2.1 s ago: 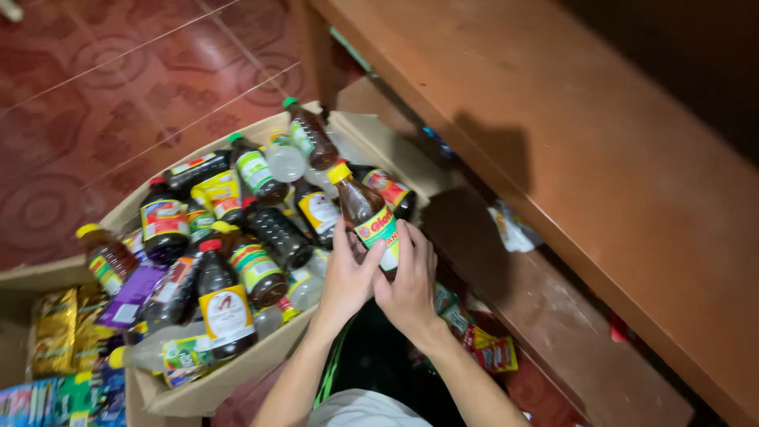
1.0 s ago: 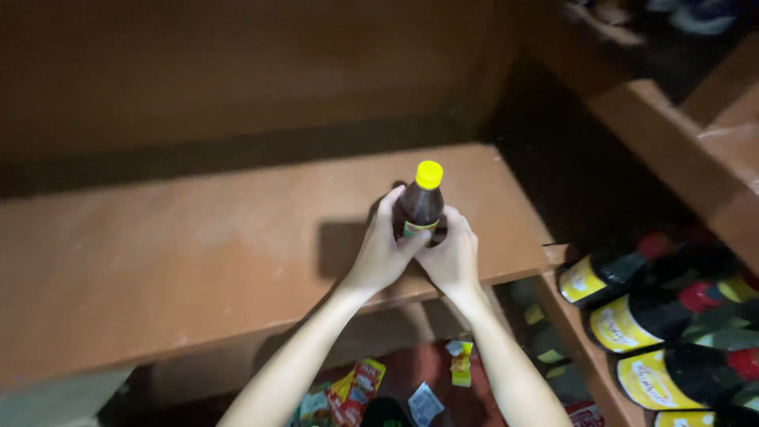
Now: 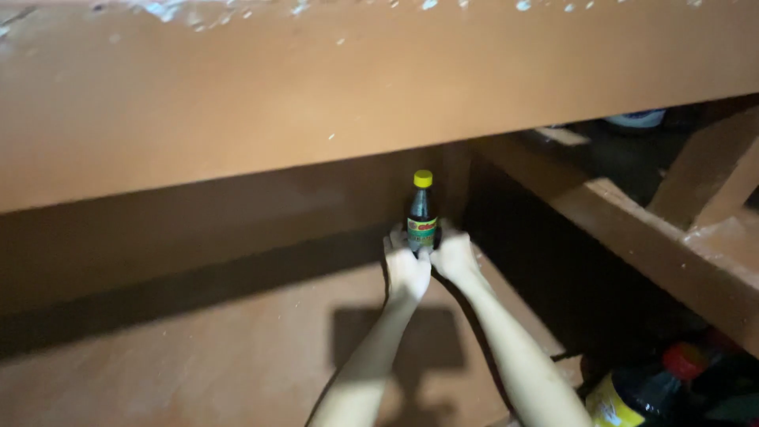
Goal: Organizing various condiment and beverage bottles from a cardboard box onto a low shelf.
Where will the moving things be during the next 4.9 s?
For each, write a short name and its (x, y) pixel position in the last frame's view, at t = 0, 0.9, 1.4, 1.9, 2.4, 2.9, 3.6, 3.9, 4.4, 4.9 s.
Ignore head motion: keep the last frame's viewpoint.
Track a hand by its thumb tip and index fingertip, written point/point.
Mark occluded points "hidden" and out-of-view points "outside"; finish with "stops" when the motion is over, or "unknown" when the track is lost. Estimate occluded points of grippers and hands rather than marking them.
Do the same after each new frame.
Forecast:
yellow-capped brown sauce bottle with green label: (421, 219) (426, 194) (429, 193) (427, 189) (429, 187) (436, 184) stops
left hand: (423, 247)/(401, 225) (429, 238)/(421, 217) (431, 239)/(421, 214) (432, 236)/(419, 212) (429, 230)/(418, 211) (377, 301)/(384, 281) unknown
right hand: (428, 246)/(439, 228) (429, 226)/(434, 217) (430, 225)/(439, 209) (430, 225)/(440, 207) (433, 221)/(442, 203) (420, 250)/(421, 242) outside outside outside outside

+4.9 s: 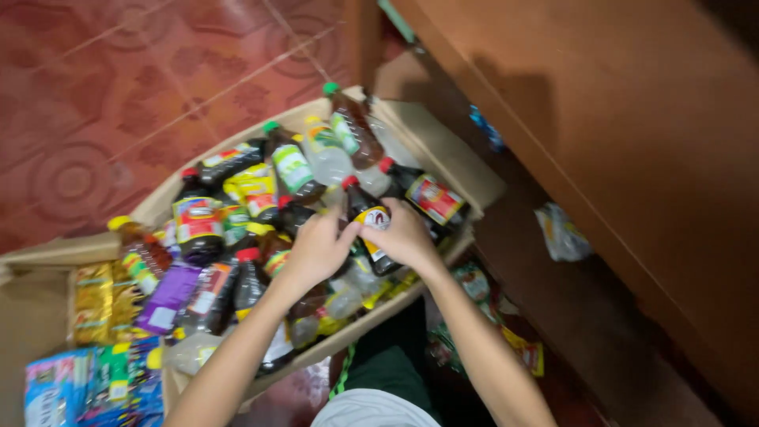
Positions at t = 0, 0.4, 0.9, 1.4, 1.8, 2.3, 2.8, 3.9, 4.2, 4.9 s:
red-capped soy sauce bottle with yellow swan label: (371, 225) (564, 299) outside outside outside outside outside outside outside outside
left hand: (357, 228)/(343, 215) (529, 299)/(511, 235) outside outside outside outside outside outside outside outside
right hand: (360, 228)/(379, 207) (523, 308)/(571, 265) outside outside outside outside outside outside outside outside

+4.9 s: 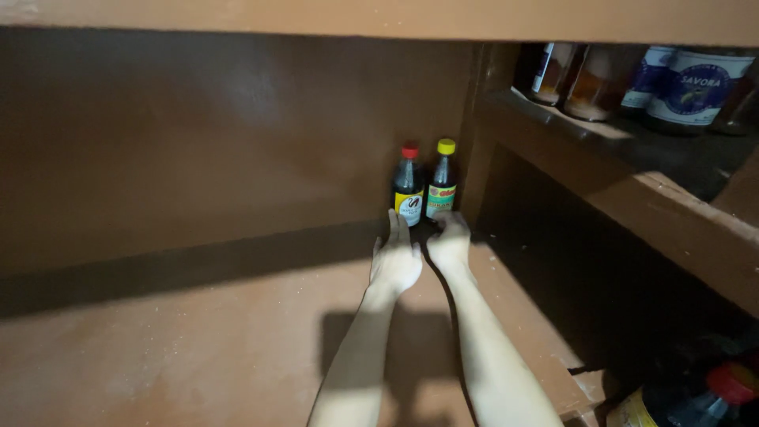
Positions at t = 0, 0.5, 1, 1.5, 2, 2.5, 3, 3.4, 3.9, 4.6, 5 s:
yellow-capped brown sauce bottle with green label: (441, 186) (455, 214) stops
red-capped soy sauce bottle with yellow swan label: (408, 193) (406, 193) (447, 283) stops
red-capped soy sauce bottle with yellow swan label: hidden hidden hidden hidden hidden hidden hidden hidden outside (436, 351) (458, 294)
left hand: (416, 246)/(397, 215) (413, 248)/(394, 219) (346, 296)/(352, 281) outside unknown
right hand: (441, 233)/(437, 216) (421, 244)/(414, 222) (402, 255)/(387, 238) outside unknown

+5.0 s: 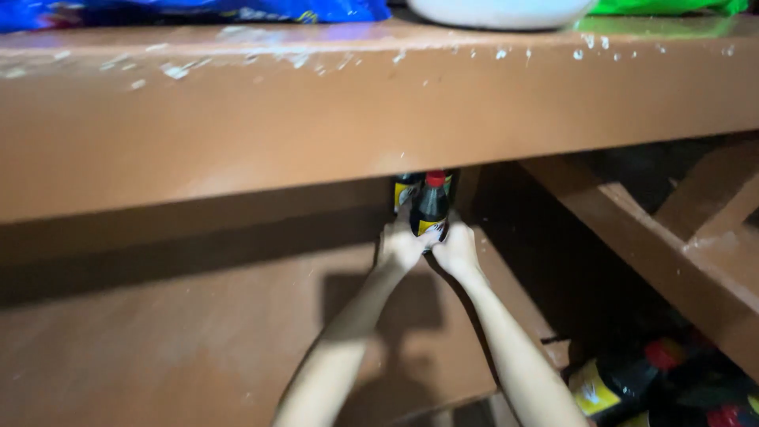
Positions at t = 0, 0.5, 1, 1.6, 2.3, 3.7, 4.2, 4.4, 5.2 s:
yellow-capped brown sauce bottle with green label: (452, 185) (452, 185) (452, 185) (442, 158) (393, 174) (409, 202) (424, 179) (428, 176) (428, 174)
red-capped soy sauce bottle with yellow swan label: (431, 211) (442, 196) (407, 189) (376, 178) (356, 176) (448, 201) (460, 191) (461, 187) (461, 183)
left hand: (436, 233)/(409, 199) (429, 222)/(425, 208) (419, 208)/(387, 188) (387, 198)/(354, 181) (375, 189)/(354, 186) (430, 215)/(395, 193) (436, 190)/(394, 175) (435, 193)/(397, 171) (423, 200)/(400, 168)
right hand: (432, 237)/(439, 221) (437, 218)/(455, 191) (429, 218)/(425, 198) (425, 186)/(445, 174) (406, 198)/(412, 180) (450, 206)/(464, 195) (450, 209)/(474, 178) stops

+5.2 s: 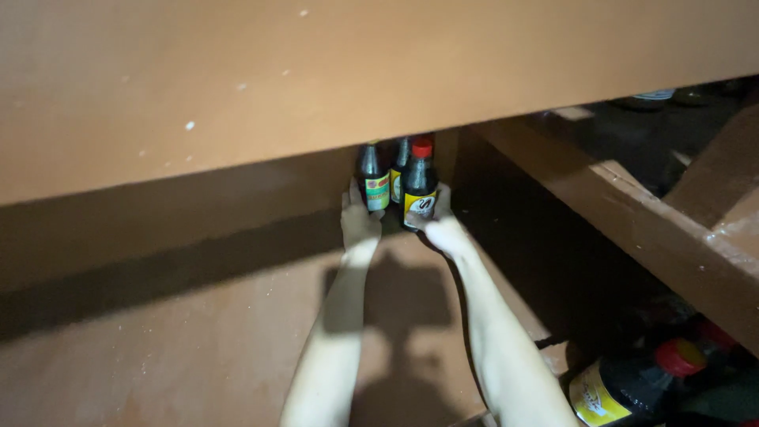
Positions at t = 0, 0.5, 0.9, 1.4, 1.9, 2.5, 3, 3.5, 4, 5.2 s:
yellow-capped brown sauce bottle with green label: (375, 183) (371, 180) (441, 171) stops
red-capped soy sauce bottle with yellow swan label: (419, 191) (417, 189) (497, 190) stops
left hand: (379, 211)/(350, 176) (367, 215)/(347, 178) (348, 229)/(324, 190) outside unknown
right hand: (408, 215)/(429, 186) (407, 214)/(423, 183) (433, 194)/(446, 164) (323, 287)/(340, 262) unknown

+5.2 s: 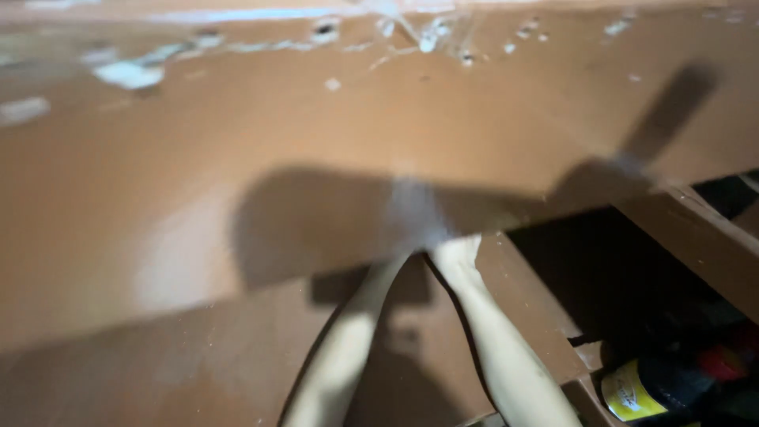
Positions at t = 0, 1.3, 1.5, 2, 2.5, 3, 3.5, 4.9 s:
yellow-capped brown sauce bottle with green label: hidden (406, 143) (438, 146) stops
red-capped dark sauce bottle with red label: outside outside outside outside outside outside outside (415, 209)
left hand: (423, 207)/(405, 174) (411, 172)/(382, 144) (389, 205)/(348, 160) outside unknown
right hand: (429, 222)/(440, 215) (434, 169)/(453, 148) (459, 159)/(479, 141) (330, 310)/(330, 305) outside outside outside (425, 258)/(442, 209)

